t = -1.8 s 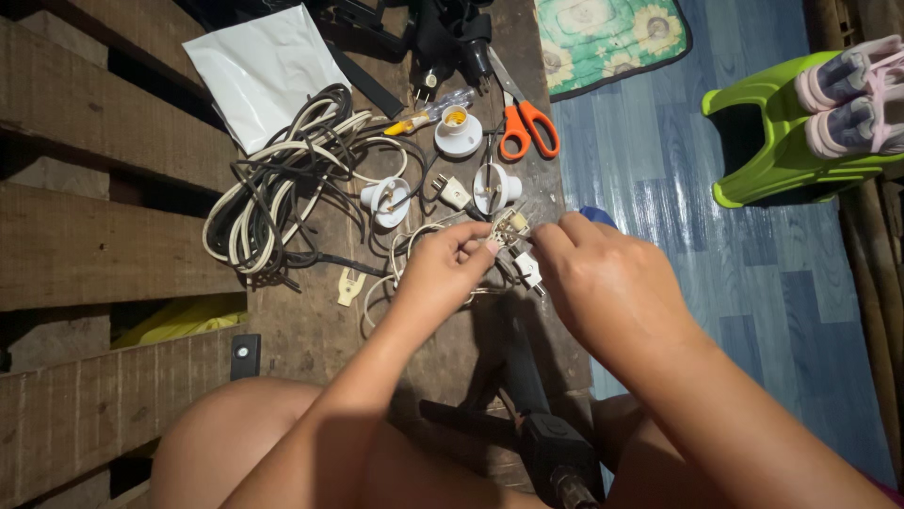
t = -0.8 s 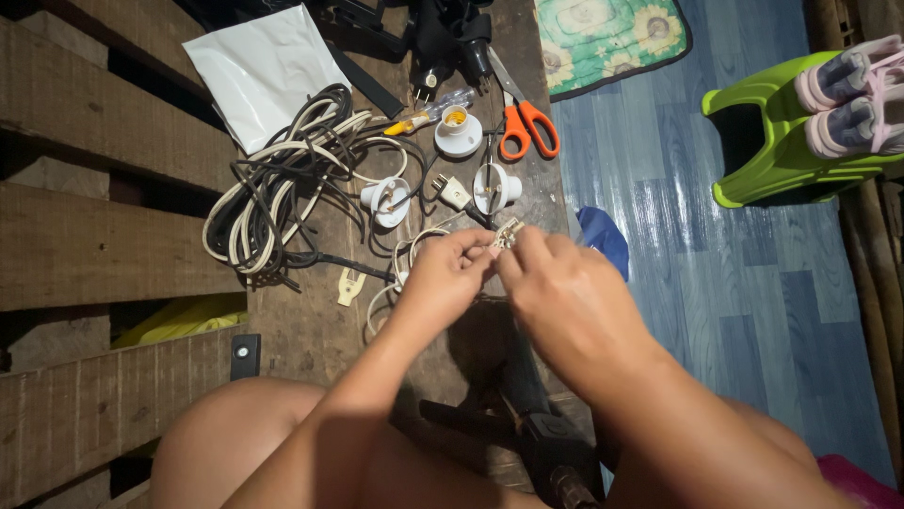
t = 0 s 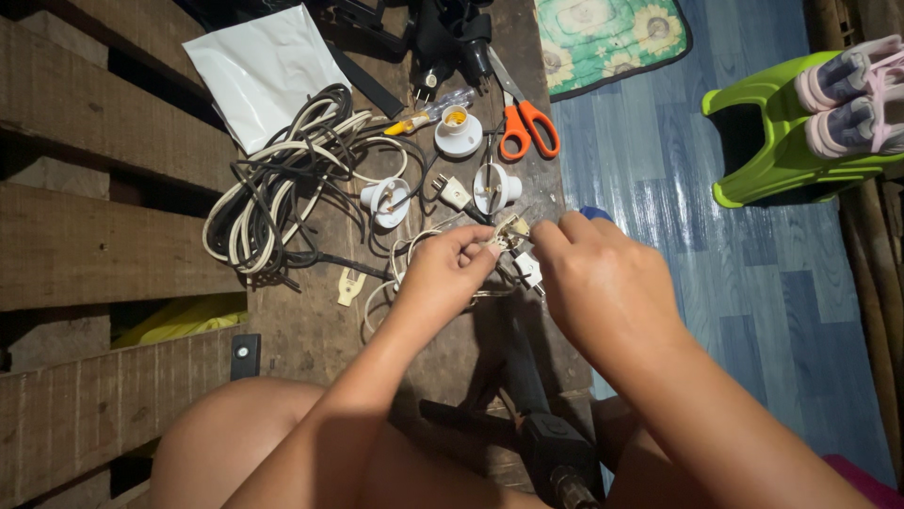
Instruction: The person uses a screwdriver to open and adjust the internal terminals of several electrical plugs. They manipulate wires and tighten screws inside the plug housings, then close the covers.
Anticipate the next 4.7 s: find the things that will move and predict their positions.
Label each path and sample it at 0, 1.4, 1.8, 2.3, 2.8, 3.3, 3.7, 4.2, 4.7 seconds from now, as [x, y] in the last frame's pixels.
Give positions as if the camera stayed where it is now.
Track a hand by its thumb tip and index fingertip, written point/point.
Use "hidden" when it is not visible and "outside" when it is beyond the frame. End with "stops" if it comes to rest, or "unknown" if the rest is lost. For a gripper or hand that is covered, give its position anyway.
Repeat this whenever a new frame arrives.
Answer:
beige electrical plug with cord: [506, 230] [506, 226] [500, 219] [497, 226] [503, 231] [497, 225] [504, 216] [465, 208] [452, 200]
black-handled screwdriver: [524, 236] [537, 248] [532, 252] [525, 257] [520, 262] [527, 249] [535, 237] [499, 217] [505, 217]
left hand: [499, 252]/[494, 235] [496, 244]/[489, 231] [490, 243]/[488, 223] [494, 244]/[486, 227] [502, 250]/[495, 224] [493, 242]/[495, 216] [485, 226]/[502, 212] [456, 220]/[450, 211] [444, 205]/[470, 178]
right hand: [552, 255]/[548, 246] [515, 256]/[552, 246] [552, 261]/[529, 237] [524, 264]/[525, 260] [524, 277]/[542, 254] [511, 239]/[520, 260] [522, 249]/[549, 237] [521, 236]/[534, 232] [526, 247]/[528, 227]

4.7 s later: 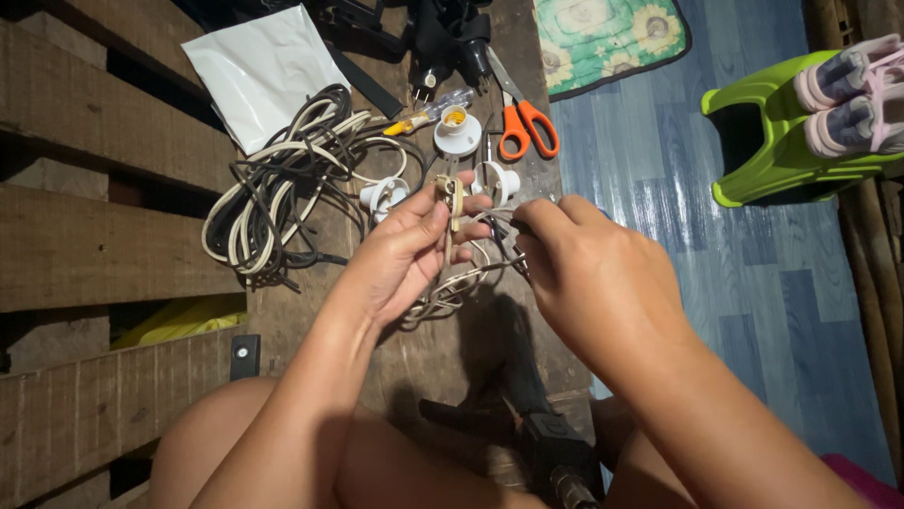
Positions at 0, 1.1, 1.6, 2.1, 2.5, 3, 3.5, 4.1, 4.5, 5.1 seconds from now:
beige electrical plug with cord: [452, 199] [466, 221] [477, 217] [477, 216] [473, 211] [470, 205] [468, 200] [480, 215] [479, 226] [481, 223]
black-handled screwdriver: [506, 216] [517, 229] [501, 234] stops
left hand: [444, 204]/[470, 177] [457, 218]/[478, 201] [481, 245]/[475, 195] [481, 243]/[476, 195] [477, 238]/[476, 199] [475, 231]/[477, 196] [474, 226]/[477, 193] [483, 240]/[472, 197] [484, 244]/[487, 219] [489, 243]/[484, 221]
right hand: [527, 246]/[529, 227] [537, 249]/[533, 223] [519, 266]/[519, 238] [515, 272]/[509, 242] [503, 259]/[503, 241] [505, 251]/[503, 243] [497, 231]/[489, 232] [511, 263]/[508, 236] [539, 265]/[516, 232] [520, 271]/[511, 246]

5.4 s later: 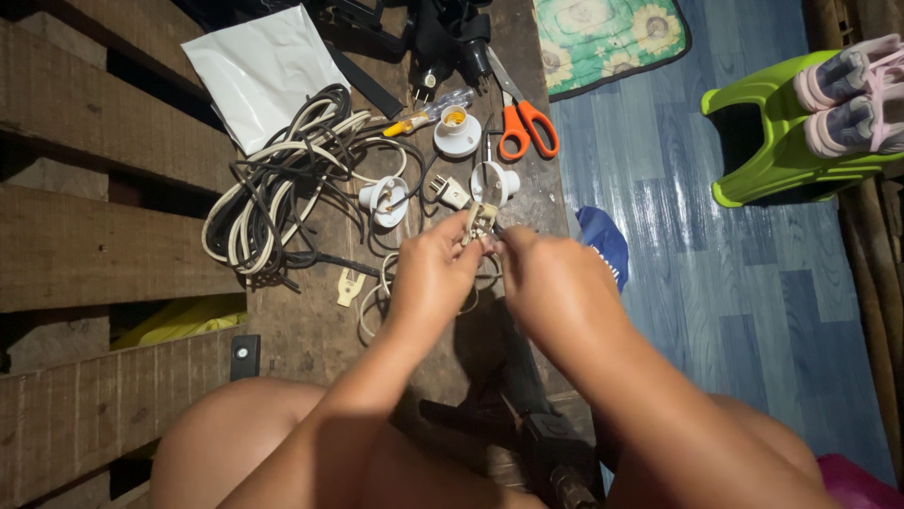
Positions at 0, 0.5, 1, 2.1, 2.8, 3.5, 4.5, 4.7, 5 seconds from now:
beige plug cover: [349, 286] [349, 286] [349, 286] hidden [337, 270] [480, 230] [485, 246] stops
black-handled screwdriver: [497, 235] [496, 243] hidden [525, 224] [519, 201] [508, 209] [510, 211] [514, 212] [520, 212]
left hand: [485, 236]/[491, 214] [477, 241]/[479, 211] [479, 249]/[481, 220] [425, 255]/[416, 237] [358, 283]/[332, 274] [490, 243]/[471, 225] [477, 241]/[477, 225] [480, 242]/[481, 224] [503, 251]/[486, 231]
right hand: [509, 255]/[512, 245] [512, 245]/[501, 265] [515, 257]/[513, 247] [495, 233]/[498, 232] [518, 216]/[509, 219] [502, 219]/[494, 226] [503, 225]/[499, 232] stops

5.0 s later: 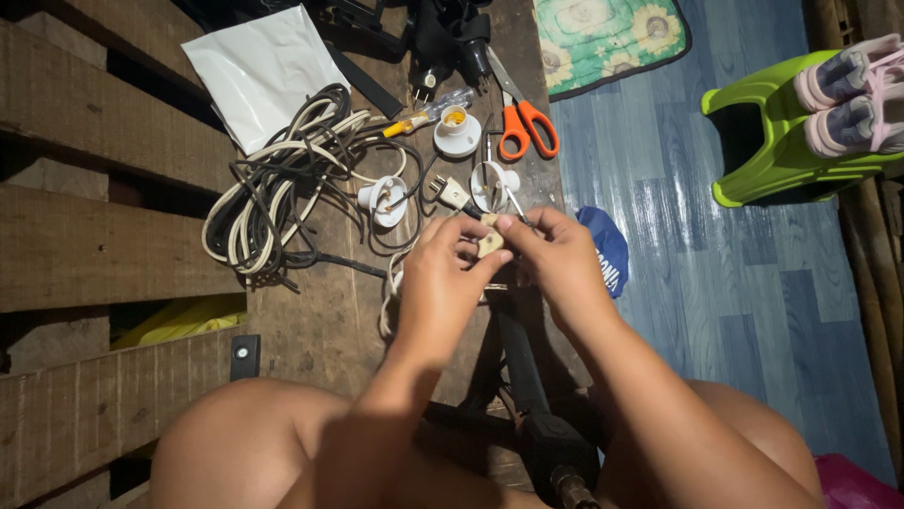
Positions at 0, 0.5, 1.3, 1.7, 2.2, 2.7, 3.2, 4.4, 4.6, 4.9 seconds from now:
beige electrical plug with cord: [489, 226] [460, 219] [359, 188] [349, 193] [245, 168] [125, 139] [262, 154] [507, 231] [506, 231] [513, 238]
beige plug cover: [490, 242] [460, 219] [359, 188] [349, 193] [245, 168] [125, 139] [262, 154] [507, 231] [506, 231] [513, 238]
black-handled screwdriver: [520, 211] [505, 211] [585, 195] [575, 215] [567, 235] [514, 239] hidden [548, 239] stops
left hand: [504, 249]/[486, 230] [452, 231]/[459, 217] [344, 198]/[353, 177] [335, 201]/[347, 181] [235, 190]/[244, 154] [135, 174]/[123, 140] [248, 171]/[257, 138] [495, 242]/[506, 220] [494, 243]/[504, 220] [496, 250]/[506, 227]
right hand: [503, 220]/[504, 229] [508, 222]/[500, 231] [576, 210]/[576, 220] [562, 229]/[572, 234] [553, 243]/[558, 243] [506, 250]/[513, 234] [415, 275]/[413, 253] [516, 253]/[519, 244] [512, 252]/[516, 245] [511, 248]/[533, 242]

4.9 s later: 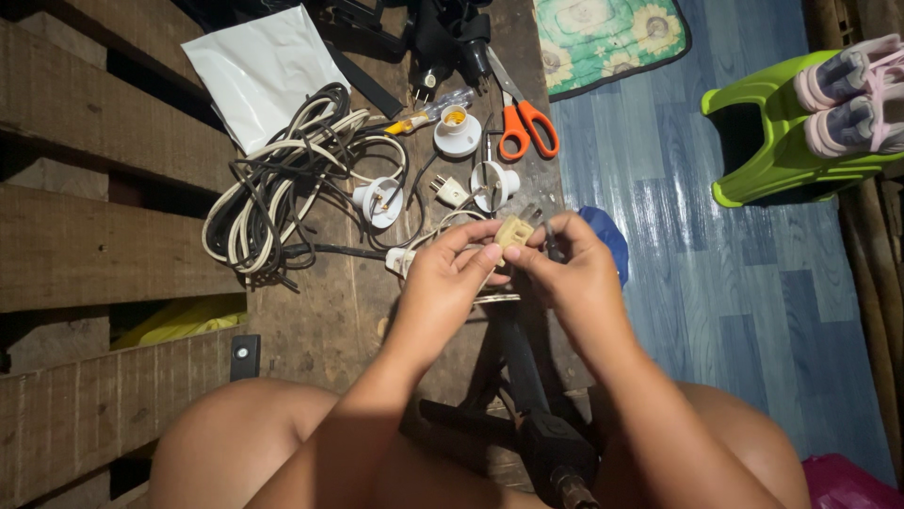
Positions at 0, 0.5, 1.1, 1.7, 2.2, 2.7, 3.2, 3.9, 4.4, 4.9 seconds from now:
beige electrical plug with cord: [513, 236] [480, 224] [485, 226] [484, 219] [490, 210] [500, 209] [477, 210] [476, 199] stops
beige plug cover: [513, 236] [480, 224] [485, 226] [486, 219] [493, 210] [503, 209] [480, 210] [479, 199] stops
black-handled screwdriver: [551, 242] [521, 248] [509, 251] [532, 254] [534, 250] [534, 247] [543, 239] [553, 230] [542, 233] [556, 235]
left hand: [496, 248]/[506, 225] [466, 230]/[474, 213] [473, 232]/[481, 216] [477, 233]/[482, 210] [485, 234]/[488, 201] [498, 231]/[499, 192] [480, 236]/[476, 200] [478, 229]/[469, 192] stops
right hand: [511, 246]/[533, 240] [542, 274]/[537, 247] [544, 278]/[520, 260] [525, 264]/[552, 244] [536, 267]/[562, 267] [550, 262]/[560, 266] [547, 253]/[570, 231] [557, 255]/[578, 226] [561, 245]/[583, 218] [557, 258]/[590, 212]

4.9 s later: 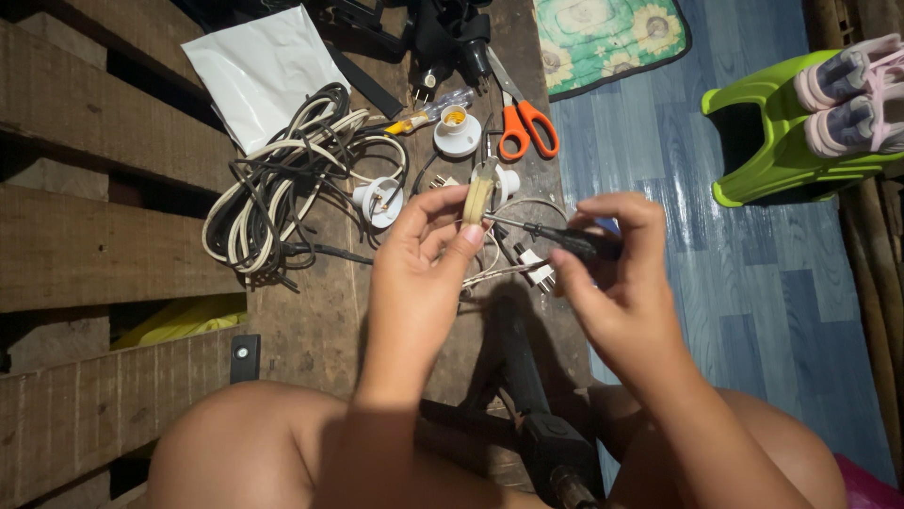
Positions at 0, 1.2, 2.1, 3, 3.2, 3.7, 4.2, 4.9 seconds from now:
beige electrical plug with cord: [477, 199] [495, 212] [467, 213] [460, 217] [460, 221] [465, 219] [478, 227] [488, 228]
beige plug cover: [480, 199] [498, 212] [470, 213] [463, 217] [463, 221] [467, 219] [481, 227] [491, 228]
black-handled screwdriver: [557, 235] [541, 237] [521, 242] [522, 254] [513, 251] [517, 259] [505, 257] [509, 254]
left hand: [478, 230]/[470, 193] [498, 241]/[491, 198] [470, 240]/[462, 205] [461, 243]/[454, 218] [457, 245]/[453, 227] [464, 245]/[458, 208] [474, 250]/[475, 216] [481, 251]/[484, 218]
right hand: [558, 258]/[591, 212] [547, 250]/[563, 236] [548, 256]/[551, 253] [520, 271]/[548, 250] [519, 264]/[533, 254] [510, 272]/[530, 259] [523, 272]/[528, 285] [521, 266]/[526, 254]

